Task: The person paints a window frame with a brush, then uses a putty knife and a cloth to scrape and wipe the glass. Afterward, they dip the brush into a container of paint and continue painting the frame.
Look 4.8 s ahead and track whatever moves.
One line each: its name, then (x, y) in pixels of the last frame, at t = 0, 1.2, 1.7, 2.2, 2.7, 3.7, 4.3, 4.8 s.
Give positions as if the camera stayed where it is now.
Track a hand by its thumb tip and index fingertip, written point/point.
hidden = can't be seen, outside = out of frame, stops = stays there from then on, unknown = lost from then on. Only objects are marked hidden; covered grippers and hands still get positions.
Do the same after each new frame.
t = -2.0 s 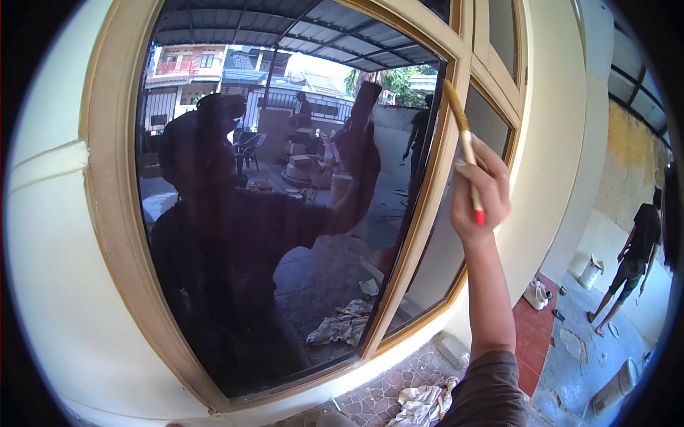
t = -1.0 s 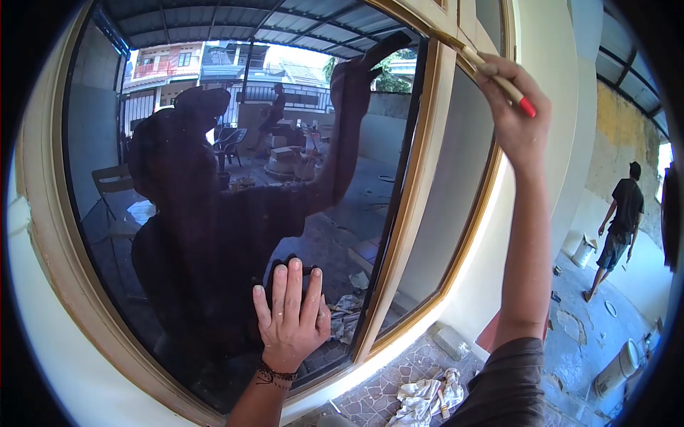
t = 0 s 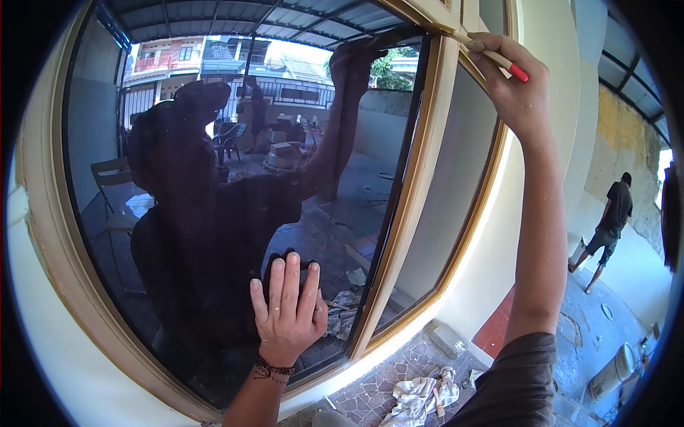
red-tipped paintbrush with ochre bristles: (481, 48) (474, 49) (467, 41) (490, 51) (477, 60) (467, 52) (425, 41) (432, 59)
right hand: (476, 53)/(474, 41) (476, 54)/(467, 40) (472, 47)/(465, 36) (498, 63)/(498, 56) (478, 68)/(481, 60) (474, 62)/(463, 47) (426, 64)/(421, 53) (423, 80)/(423, 60)

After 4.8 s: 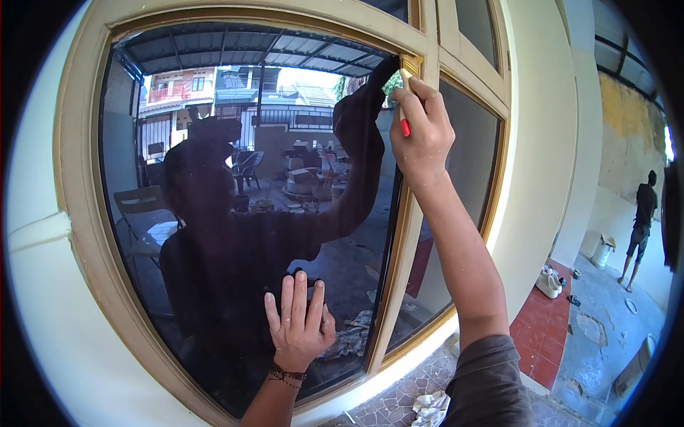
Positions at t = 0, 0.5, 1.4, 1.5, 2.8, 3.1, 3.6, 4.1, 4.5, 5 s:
red-tipped paintbrush with ochre bristles: (406, 90) (420, 151) (422, 104) (425, 103) (422, 103) (421, 102) (424, 101) (428, 99) (416, 94) (406, 91)
left hand: (322, 309)/(316, 285) (323, 309)/(316, 284) (333, 191)/(343, 141) unknown
right hand: (402, 110)/(397, 93) (409, 161)/(420, 157) (433, 98)/(430, 104) (435, 99)/(432, 104) (430, 98)/(427, 106) (428, 97)/(427, 105) (431, 96)/(430, 104) (436, 92)/(435, 100) (422, 86)/(424, 92) (410, 83)/(411, 88)

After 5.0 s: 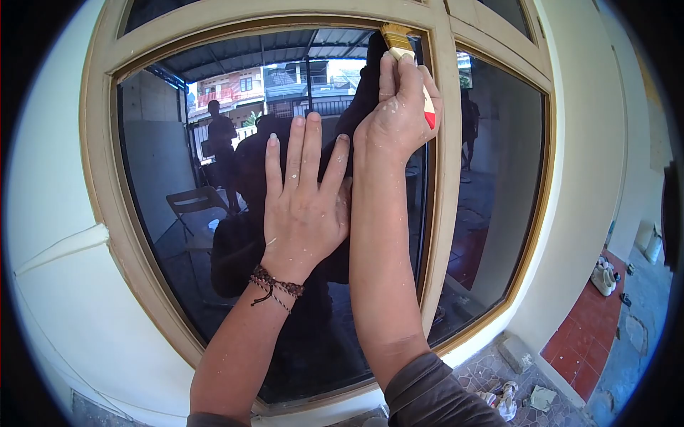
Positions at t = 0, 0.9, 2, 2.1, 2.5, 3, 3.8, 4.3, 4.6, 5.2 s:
red-tipped paintbrush with ochre bristles: (410, 70) (365, 66) (380, 63) (370, 61) (338, 69) (436, 77) (442, 74) (426, 69) (376, 216) (236, 420)
left hand: (343, 184)/(341, 136) (304, 179)/(307, 144) unknown
right hand: (411, 61)/(417, 66) (366, 55)/(375, 58) (385, 54)/(392, 59) (370, 52)/(379, 57) (342, 59)/(352, 65) (436, 67)/(446, 74) (449, 66)/(453, 76) (432, 63)/(440, 72) (381, 232)/(396, 225) (262, 426)/(258, 418)

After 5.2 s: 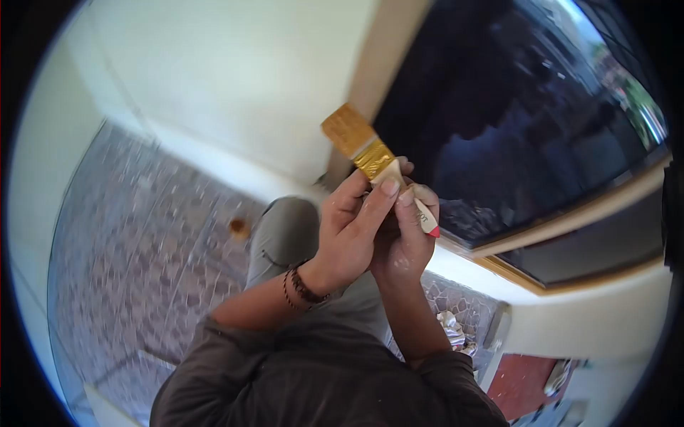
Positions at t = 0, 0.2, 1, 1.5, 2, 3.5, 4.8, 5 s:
red-tipped paintbrush with ochre bristles: (383, 171) (271, 182) (233, 226) (235, 226) hidden hidden hidden hidden
stained white cloth: (454, 333) (454, 333) (454, 333) (454, 333) (454, 333) (426, 337) (400, 327) (402, 328)
metal putty knife: hidden hidden hidden hidden hidden (426, 363) (436, 347) (436, 365)
left hand: (385, 181)/(405, 164) (267, 189)/(289, 179) (235, 235)/(229, 232) (236, 238)/(223, 234) (247, 194)/(308, 190) (414, 326)/(417, 320) (388, 347)/(401, 343) (384, 348)/(402, 343)
right hand: (409, 200)/(414, 187) (325, 220)/(322, 200) (434, 299)/(437, 297) (425, 339)/(427, 338) (404, 324)/(411, 323) (415, 363)/(420, 367) (427, 357)/(433, 357) (426, 371)/(429, 374)

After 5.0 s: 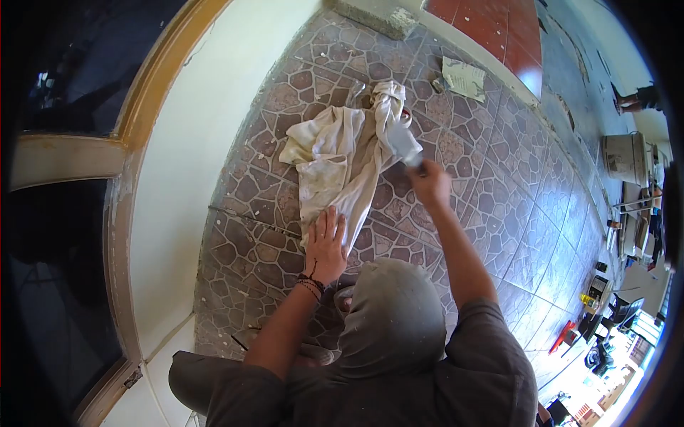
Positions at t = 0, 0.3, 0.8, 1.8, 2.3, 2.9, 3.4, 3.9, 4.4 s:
metal putty knife: (405, 147) (419, 81) (404, 51) hidden hidden hidden hidden hidden hidden
left hand: (345, 247)/(341, 216) (345, 249)/(341, 219) (308, 165)/(298, 150) unknown
right hand: (410, 170)/(419, 163) (413, 109)/(421, 104) (402, 73)/(400, 67) unknown

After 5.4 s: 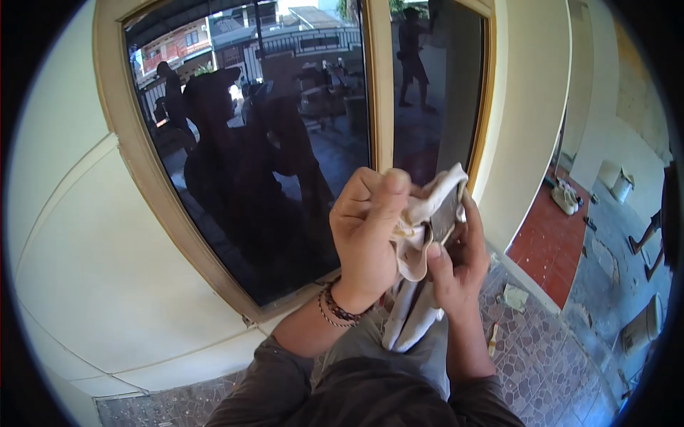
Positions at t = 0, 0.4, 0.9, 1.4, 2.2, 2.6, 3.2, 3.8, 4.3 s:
stained white cloth: (417, 251) (416, 220) (407, 222) (379, 188) (371, 147) (373, 107) (333, 76) (326, 62) (325, 67)
metal putty knife: (446, 219) (437, 163) (420, 111) (358, 48) (368, 38) (359, 14) outside outside outside
left hand: (395, 185)/(412, 190) (406, 132)/(424, 125) (398, 63)/(405, 65) (297, 20)/(351, 16) (332, 64)/(371, 69) (388, 204)/(383, 180) (323, 29)/outside (323, 4)/outside (330, 4)/outside
right hand: (428, 244)/(466, 193) (414, 206)/(471, 147) (399, 153)/(456, 80) (331, 90)/(360, 31) (323, 19)/outside outside outside outside (343, 4)/outside

